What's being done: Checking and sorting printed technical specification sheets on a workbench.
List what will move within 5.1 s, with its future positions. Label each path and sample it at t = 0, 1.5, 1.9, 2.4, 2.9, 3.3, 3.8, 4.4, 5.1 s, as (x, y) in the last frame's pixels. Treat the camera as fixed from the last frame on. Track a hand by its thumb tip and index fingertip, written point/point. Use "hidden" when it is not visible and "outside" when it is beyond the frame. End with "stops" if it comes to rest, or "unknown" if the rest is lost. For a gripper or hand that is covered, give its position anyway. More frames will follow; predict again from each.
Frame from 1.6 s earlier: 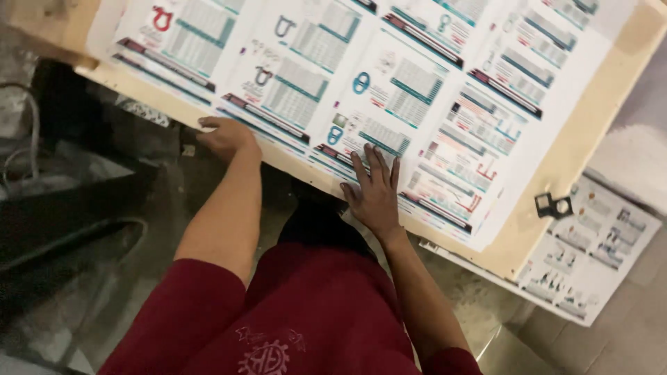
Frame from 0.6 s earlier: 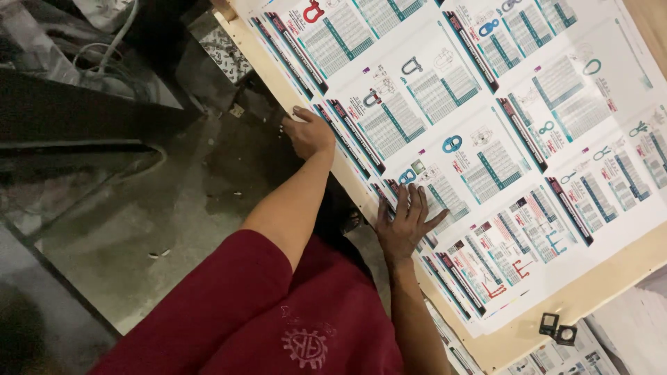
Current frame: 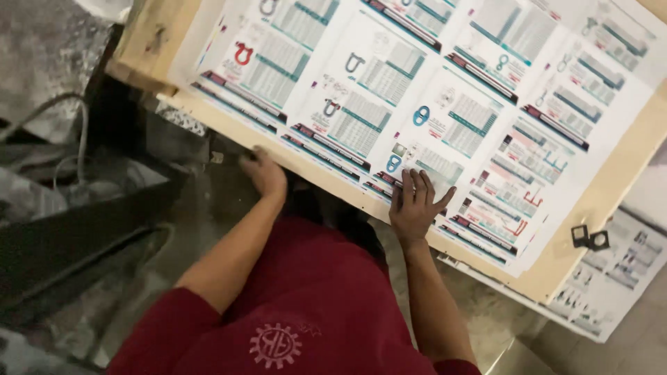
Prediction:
left hand: (256, 145)/(244, 152) (203, 137)/(207, 150) (205, 137)/(207, 152) (209, 135)/(215, 148) (208, 141)/(213, 153) (213, 134)/(217, 149) (215, 136)/(220, 148) stops
right hand: (399, 185)/(406, 170) (407, 147)/(432, 122) (394, 140)/(422, 112) (394, 134)/(421, 104) (403, 127)/(427, 98) (402, 142)/(420, 109) (404, 150)/(420, 117) (410, 153)/(427, 120) (412, 155)/(429, 122)

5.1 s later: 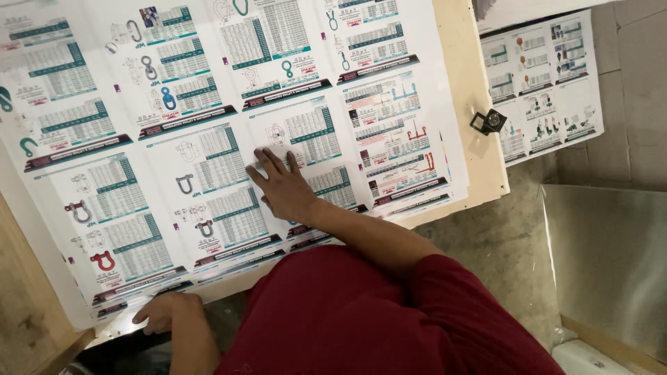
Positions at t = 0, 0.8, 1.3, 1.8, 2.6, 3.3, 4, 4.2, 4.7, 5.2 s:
left hand: (132, 324)/(149, 322) (128, 325)/(145, 320) (132, 324)/(149, 320) (125, 326)/(141, 323) (117, 333)/(135, 331) (117, 331)/(135, 336) (116, 334)/(134, 327) (115, 330)/(132, 329) (102, 332)/(131, 332) (108, 330)/(132, 331)
right hand: (265, 200)/(250, 167) (261, 198)/(253, 169) (281, 189)/(281, 148) (323, 184)/(342, 145) (378, 170)/(400, 135) (382, 167)/(401, 135) (367, 167)/(376, 136) (323, 165)/(321, 129) (279, 211)/(265, 179) (266, 209)/(252, 177)

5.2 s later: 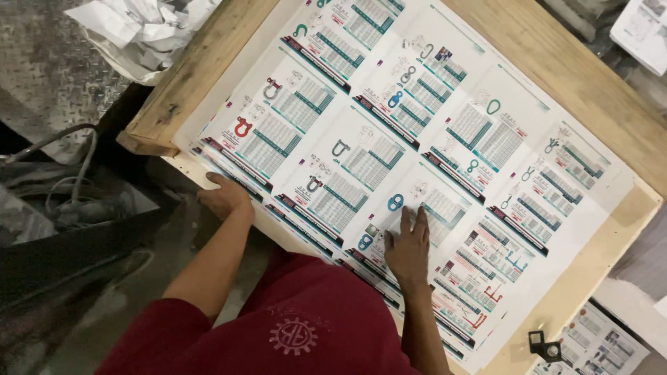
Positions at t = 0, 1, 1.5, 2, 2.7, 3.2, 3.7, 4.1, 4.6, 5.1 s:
left hand: (207, 174)/(208, 189) (217, 170)/(220, 187) (221, 176)/(223, 191) (216, 183)/(211, 199) (230, 201)/(233, 213) (233, 202)/(240, 213) (229, 204)/(233, 214) (226, 203)/(231, 215) (224, 200)/(228, 211) (221, 198)/(226, 211)
right hand: (387, 233)/(407, 208) (386, 235)/(403, 206) (390, 240)/(408, 212) (376, 243)/(394, 214) (343, 238)/(349, 205) (315, 232)/(313, 199) (318, 228)/(320, 191) (319, 223)/(329, 185) (321, 222)/(331, 188) (321, 217)/(329, 182)

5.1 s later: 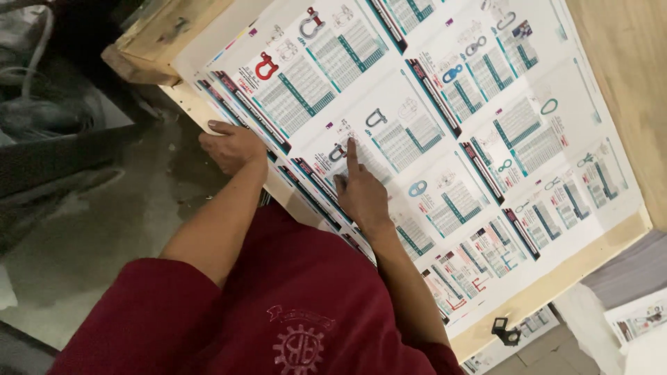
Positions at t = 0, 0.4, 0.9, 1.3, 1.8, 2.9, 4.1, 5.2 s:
right hand: (336, 179)/(355, 140) (338, 177)/(359, 138) (331, 188)/(324, 155) (331, 186)/(348, 148) (333, 188)/(348, 148) (334, 189)/(350, 151) stops

